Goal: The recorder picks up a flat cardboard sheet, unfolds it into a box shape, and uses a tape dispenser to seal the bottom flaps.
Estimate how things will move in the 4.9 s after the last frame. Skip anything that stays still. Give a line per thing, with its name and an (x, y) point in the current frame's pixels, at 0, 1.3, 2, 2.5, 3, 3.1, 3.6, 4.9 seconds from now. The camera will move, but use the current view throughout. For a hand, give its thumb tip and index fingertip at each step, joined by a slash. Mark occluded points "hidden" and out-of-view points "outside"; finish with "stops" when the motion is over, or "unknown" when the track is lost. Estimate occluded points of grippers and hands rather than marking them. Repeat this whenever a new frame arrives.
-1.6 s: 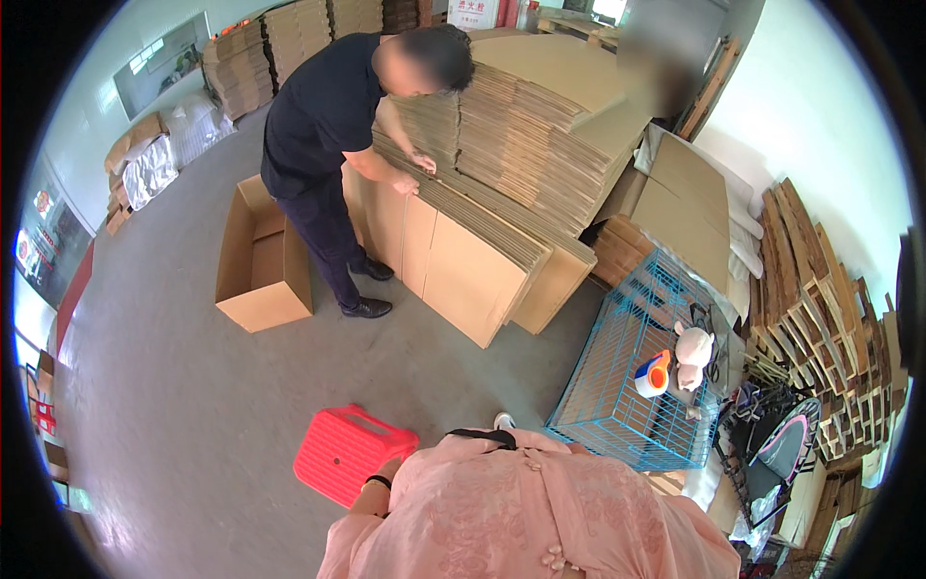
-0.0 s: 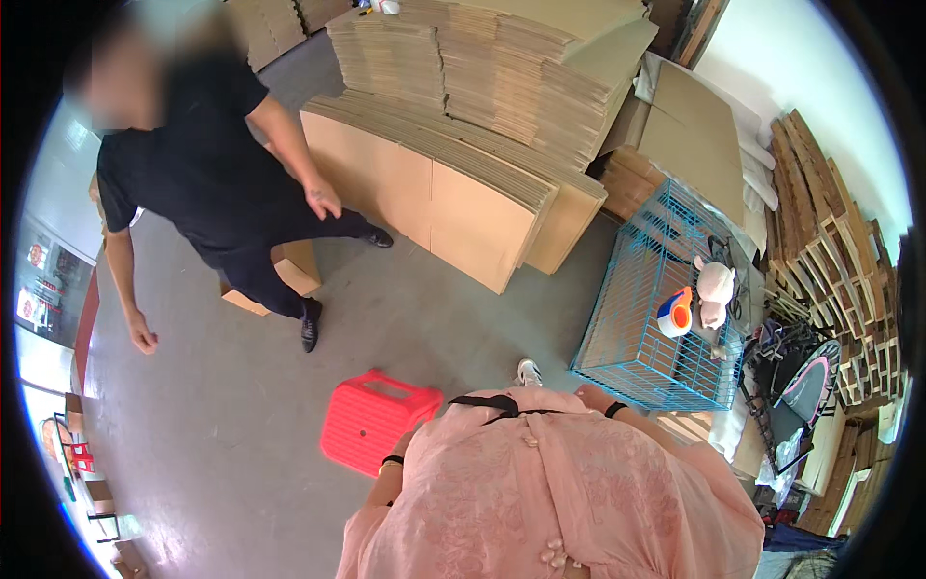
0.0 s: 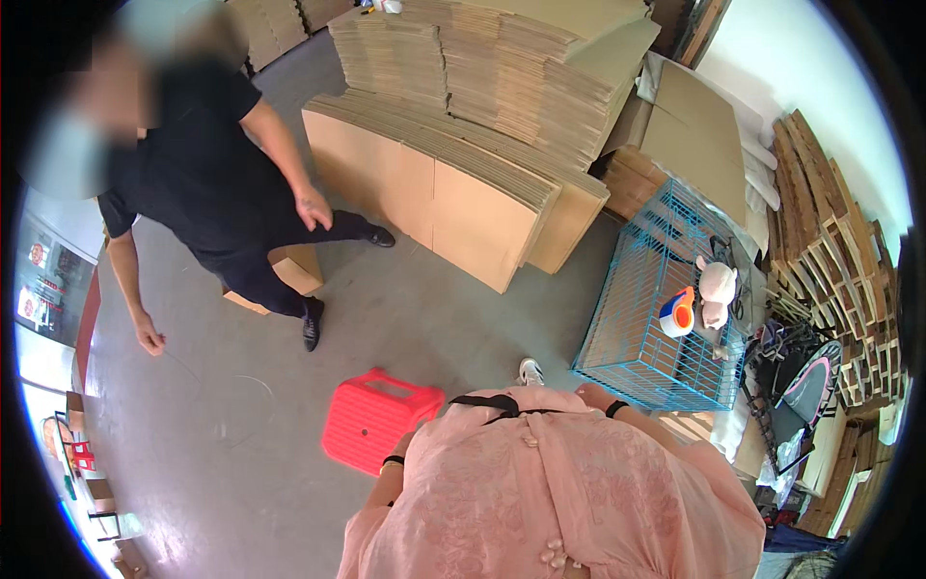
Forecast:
large folding cardboard carton: (412, 200) (412, 200) (412, 200) (412, 200) (412, 200) (412, 200) (412, 200) (380, 228)
left hand: (430, 445)/(428, 440) (400, 382)/(403, 388) (320, 391)/(324, 396) (278, 317)/(282, 324) (263, 251)/(266, 260) (262, 243)/(264, 252) (266, 218)/(268, 227) (349, 182)/(349, 191)
right hand: (573, 396)/(576, 400) (510, 242)/(511, 242) (449, 194)/(457, 176) (438, 187)/(449, 167) (436, 195)/(450, 175) (432, 194)/(448, 174) (429, 190)/(443, 173) (398, 212)/(412, 212)

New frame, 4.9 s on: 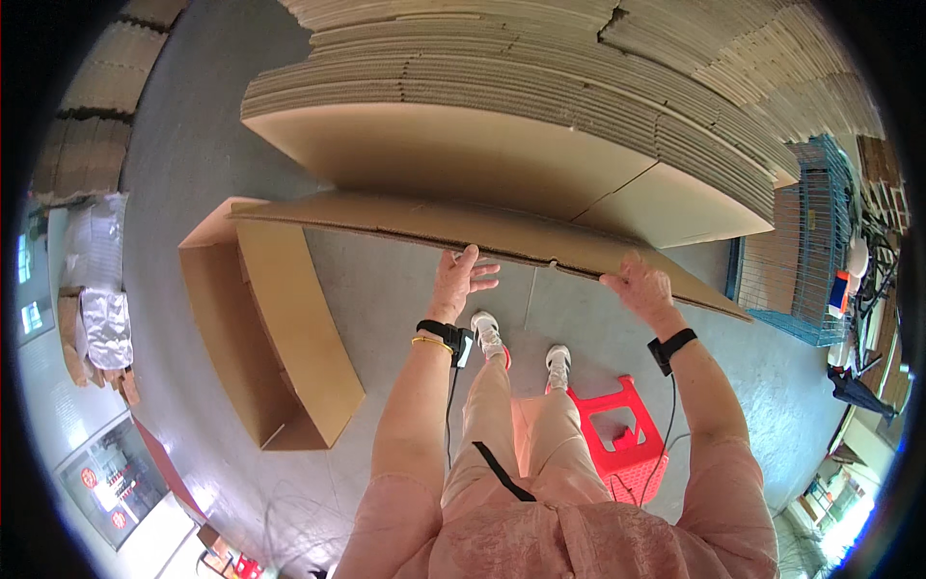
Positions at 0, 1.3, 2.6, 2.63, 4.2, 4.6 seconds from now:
large folding cardboard carton: (485, 234) (518, 320) (510, 327) (509, 329) (516, 336) (549, 366)
left hand: (472, 244)/(468, 250) (537, 450)/(544, 451) (533, 441)/(544, 444) (535, 441)/(545, 444) (517, 451)/(515, 445) (543, 477)/(540, 472)
right hand: (607, 277)/(626, 268) (665, 282)/(674, 274) (640, 433)/(643, 419) (640, 431)/(643, 416) (657, 425)/(664, 414) (684, 419)/(690, 403)

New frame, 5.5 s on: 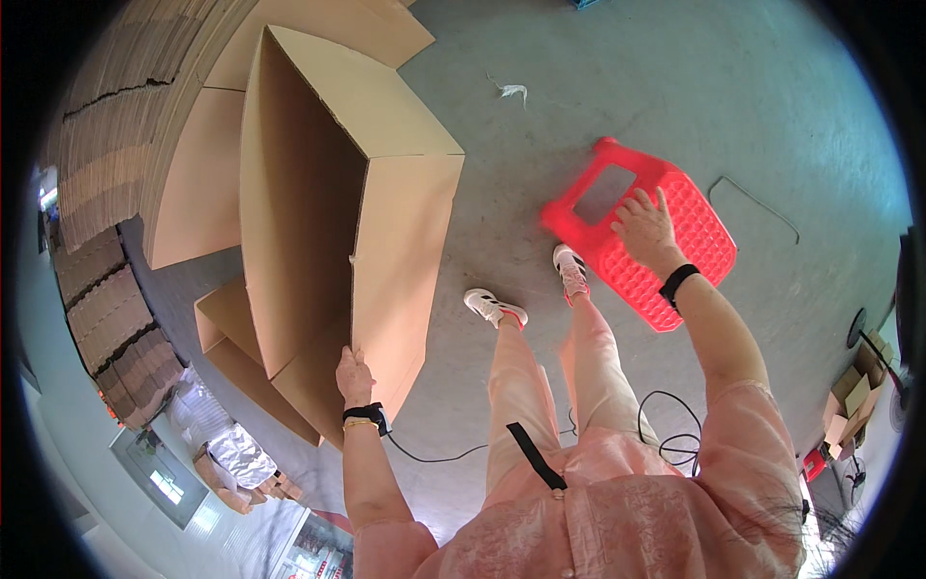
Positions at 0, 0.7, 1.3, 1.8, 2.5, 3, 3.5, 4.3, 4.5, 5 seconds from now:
large folding cardboard carton: (340, 224) (337, 243) (395, 237) (345, 280) (328, 310) (310, 317) (341, 274) (362, 320) (401, 299) (351, 347)
red plastic stool: (644, 234) (625, 227) stops
left hand: (359, 351)/(351, 351) (385, 383)/(380, 389) (386, 390)/(381, 388) (380, 426)/(375, 439) (369, 429)/(385, 436) (374, 430)/(365, 433) (392, 441)/(381, 441) (418, 455)/(398, 453) (426, 456)/(406, 454) (432, 450)/(413, 450)
right hand: (616, 225)/(620, 210) (463, 161)/(477, 138) (451, 54)/(466, 39) (374, 40)/(335, 24) (256, 231)/(251, 213) (260, 147)/(221, 140) (347, 41)/(356, 25) (327, 71)/(337, 48) (268, 148)/(238, 140) (262, 282)/(258, 269)

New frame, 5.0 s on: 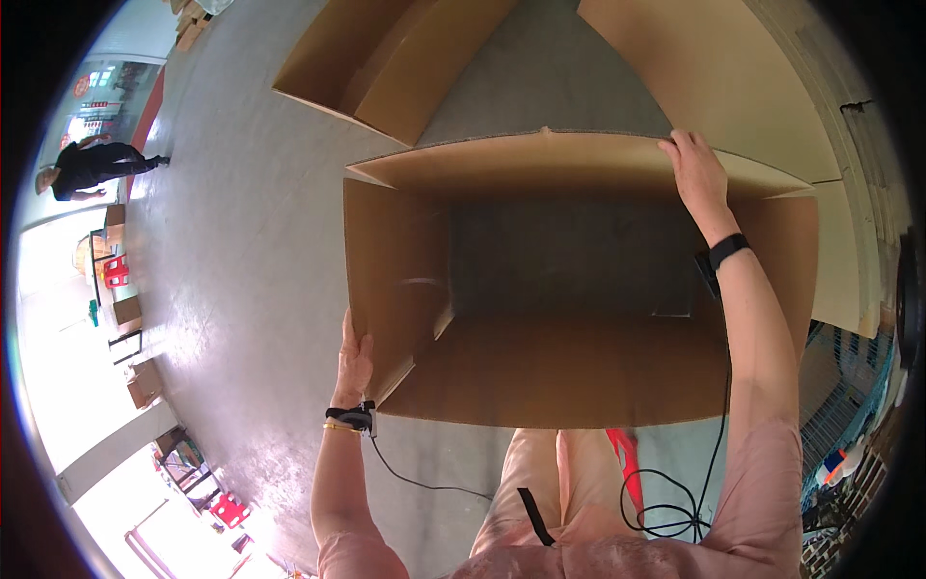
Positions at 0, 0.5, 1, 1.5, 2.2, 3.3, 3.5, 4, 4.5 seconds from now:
large folding cardboard carton: (572, 275) (564, 267) (562, 273) (541, 288) (512, 335) (544, 316) (559, 314) (600, 318) (607, 297)
left hand: (365, 336)/(352, 303) (377, 353)/(368, 319) (418, 340)/(402, 301) (385, 392)/(364, 352) (444, 421)/(413, 378) (417, 402)/(404, 351) (444, 397)/(435, 354) (499, 356)/(489, 325) (494, 337)/(477, 306)
right hand: (663, 142)/(676, 140) (659, 118)/(674, 121) (661, 139)/(674, 140) (688, 123)/(695, 119) (621, 165)/(632, 148) (566, 164)/(596, 157) (559, 167)/(590, 160) (549, 192)/(560, 177) (751, 334)/(766, 308)

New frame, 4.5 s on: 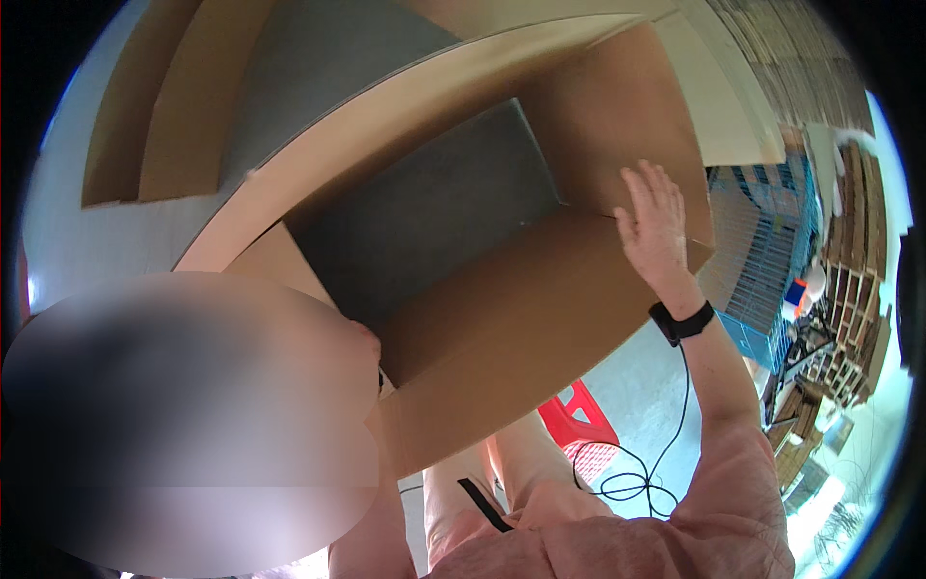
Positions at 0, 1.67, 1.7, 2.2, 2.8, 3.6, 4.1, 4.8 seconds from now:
large folding cardboard carton: (456, 239) (457, 231) (457, 232) (441, 235) (392, 266) (438, 250) (423, 212) (423, 212)
left hand: (360, 336)/(329, 313) (414, 91)/(436, 74) (417, 93)/(440, 76) (354, 165)/(361, 113) (359, 379)/(351, 369) (396, 486)/(403, 483) (443, 554)/(439, 534) outside
right hand: (627, 209)/(633, 172) (615, 282)/(627, 241) (609, 284)/(623, 242) (583, 275)/(573, 254) (597, 267)/(575, 242) (641, 263)/(632, 233) (651, 520)/(640, 510) (644, 527)/(634, 511)

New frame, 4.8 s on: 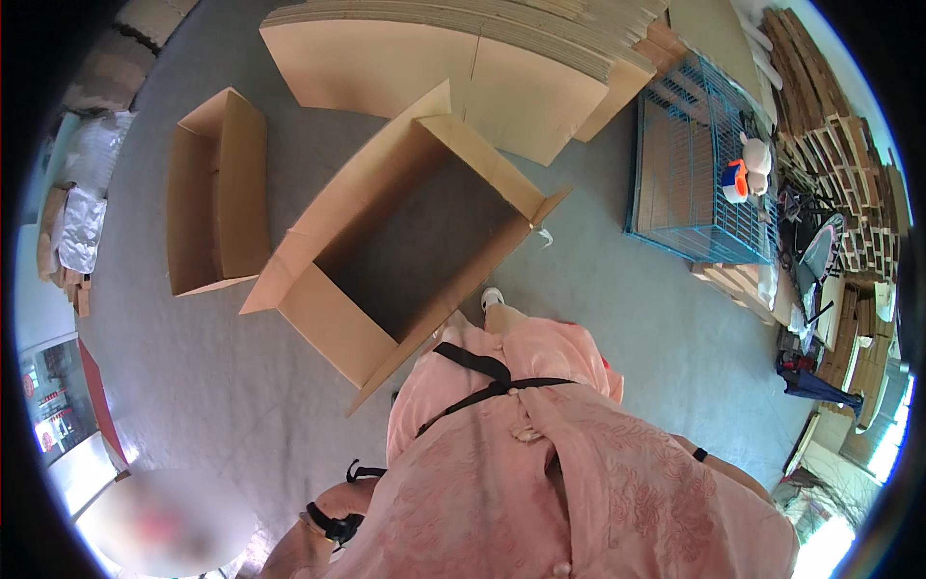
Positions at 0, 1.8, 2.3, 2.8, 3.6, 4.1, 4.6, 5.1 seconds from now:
large folding cardboard carton: (409, 239) (409, 239) (409, 239) (409, 239) (423, 255) (417, 267) (428, 278) (427, 264)
left hand: (384, 509)/(394, 494) (385, 446)/(396, 429) (372, 420)/(387, 424) (356, 393)/(368, 390) (431, 368)/(421, 350) (434, 352)/(429, 343) (447, 354)/(443, 348) (435, 335)/(430, 332)

